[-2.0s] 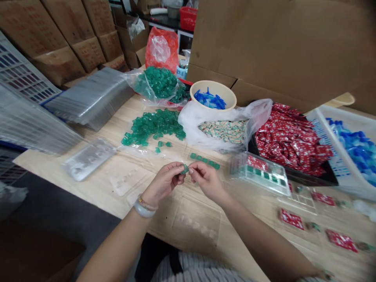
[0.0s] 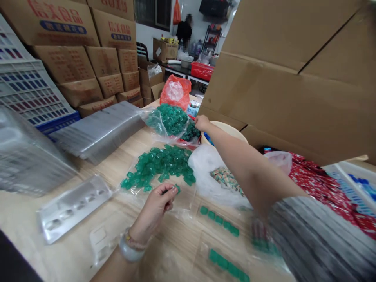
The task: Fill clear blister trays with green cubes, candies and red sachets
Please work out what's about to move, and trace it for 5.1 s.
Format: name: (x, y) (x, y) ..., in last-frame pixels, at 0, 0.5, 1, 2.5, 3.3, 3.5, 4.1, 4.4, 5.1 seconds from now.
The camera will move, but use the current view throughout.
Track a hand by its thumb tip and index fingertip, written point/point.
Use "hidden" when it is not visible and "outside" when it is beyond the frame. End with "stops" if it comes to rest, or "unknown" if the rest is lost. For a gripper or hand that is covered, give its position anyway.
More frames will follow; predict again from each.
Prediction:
green cube: hidden hidden hidden hidden (177, 196) (177, 192) (184, 194) (213, 230) (207, 268)
green cube: (177, 188) hidden hidden (186, 200) hidden hidden hidden hidden hidden
left hand: (180, 189)/(173, 194) (169, 180)/(167, 185) (167, 183)/(166, 185) (183, 202)/(182, 203) (176, 196)/(173, 195) (174, 189)/(173, 191) (175, 186)/(176, 190) (182, 205)/(183, 214) (201, 238)/(224, 263)
right hand: (195, 125)/(195, 124) (191, 123)/(192, 128) (190, 123)/(190, 124) (195, 193)/(190, 194) (199, 150)/(204, 154) (195, 124)/(196, 125) (187, 201)/(179, 191) (215, 233)/(211, 228) (212, 280)/(201, 265)

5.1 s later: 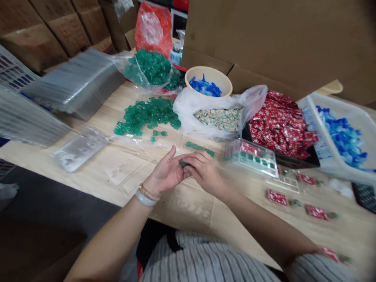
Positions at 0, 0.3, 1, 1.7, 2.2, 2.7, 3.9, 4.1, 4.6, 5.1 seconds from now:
green cube: (183, 164) (215, 209) (212, 218) stops
left hand: (177, 146)/(192, 155) (194, 188)/(194, 181) (162, 145)/(163, 139) (147, 128)/(151, 127) (160, 142)/(163, 135) (162, 131)/(163, 131) (155, 128)/(153, 128) (154, 125)/(153, 126) (155, 110)/(156, 108) (155, 101)/(157, 103)
right hand: (186, 167)/(179, 162) (215, 210)/(212, 207) (212, 208)/(212, 193) (169, 130)/(167, 132) (165, 138)/(160, 133) (171, 130)/(168, 128) unknown

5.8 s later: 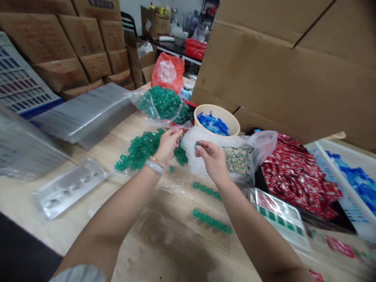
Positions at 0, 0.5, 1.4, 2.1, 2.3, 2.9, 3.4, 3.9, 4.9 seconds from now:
green cube: (197, 146) (205, 219) (183, 273) stops
green cube: hidden hidden (182, 267) outside outside outside outside outside outside
right hand: (197, 149)/(196, 145) (207, 225)/(203, 217) outside/(188, 277) outside outside outside outside outside/(203, 268) (160, 138)/(155, 135)

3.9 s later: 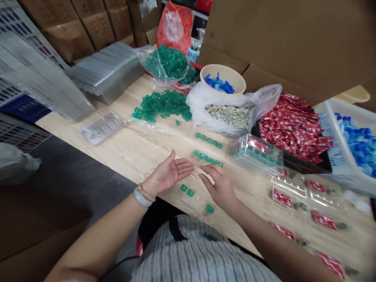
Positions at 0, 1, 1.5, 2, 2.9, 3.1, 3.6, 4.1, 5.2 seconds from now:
left hand: (174, 152)/(189, 162) (152, 115)/(151, 112) (155, 102)/(157, 100) (185, 133)/(188, 128) (190, 134)/(187, 138) (187, 134)/(186, 139) (194, 137)/(195, 143) (203, 164)/(203, 170) (207, 167)/(205, 166)
right hand: (198, 178)/(196, 170) (166, 92)/(161, 91) (165, 100)/(164, 99) (186, 128)/(189, 130) (195, 133)/(191, 132) (199, 130)/(197, 129) (198, 136)/(197, 130) (204, 150)/(204, 148) (210, 167)/(206, 169)

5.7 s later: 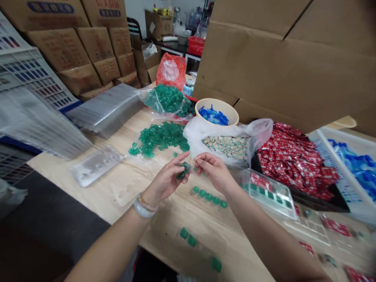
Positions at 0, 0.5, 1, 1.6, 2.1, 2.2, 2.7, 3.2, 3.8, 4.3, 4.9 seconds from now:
green cube: hidden hidden (177, 167) (204, 241) (206, 257) (206, 256) (197, 245) hidden hidden (199, 248) (199, 248)
green cube: hidden hidden hidden hidden hidden hidden (187, 242) (208, 246) (214, 259) (209, 255) (207, 256)
green cube: hidden hidden hidden hidden hidden hidden hidden hidden hidden (191, 246) (178, 223)
left hand: (185, 168)/(189, 153) (188, 166)/(188, 147) (177, 169)/(178, 163) (206, 233)/(204, 248) (218, 268)/(216, 267) (215, 266)/(212, 269) (193, 249)/(194, 235) (214, 258)/(216, 243) (220, 271)/(221, 258) (193, 258)/(197, 240) (172, 215)/(172, 211)
right hand: (198, 160)/(197, 161) (189, 148)/(190, 151) (185, 96)/(187, 98) (210, 246)/(202, 234) (213, 265)/(206, 250) (214, 266)/(208, 253) (199, 253)/(201, 245) (214, 255)/(208, 246) (222, 271)/(212, 255) (208, 260)/(208, 246) (172, 221)/(168, 214)

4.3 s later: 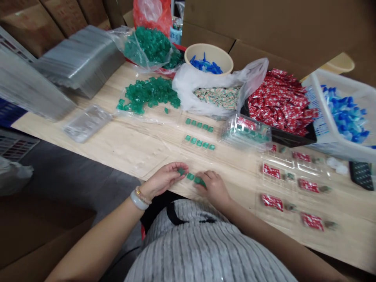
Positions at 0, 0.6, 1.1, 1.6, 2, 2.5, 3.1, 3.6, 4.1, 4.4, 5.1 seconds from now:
green cube: (182, 171) (170, 157) (161, 145) (163, 145) (165, 146) (164, 147) (162, 144) stops
green cube: (166, 110) (166, 110) (166, 110) (166, 110) (166, 110) (166, 110) (165, 109) (164, 104) (160, 103) (160, 103) (164, 105)
left hand: (183, 176)/(187, 166) (163, 148)/(164, 148) (158, 144)/(160, 143) (152, 154)/(153, 147) (155, 157)/(156, 154) (155, 157)/(156, 155) (156, 107)/(160, 107) (164, 106)/(161, 105) (159, 100)/(160, 101) (157, 102)/(158, 102) (163, 104)/(163, 108)
right hand: (196, 181)/(197, 174) (164, 155)/(160, 151) (163, 149)/(159, 145) (163, 147)/(160, 145) (166, 147)/(162, 146) (165, 147)/(164, 148) (167, 109)/(164, 108) (162, 101)/(166, 103) (167, 105)/(170, 111) (168, 109)/(166, 110) (161, 104)/(160, 101)

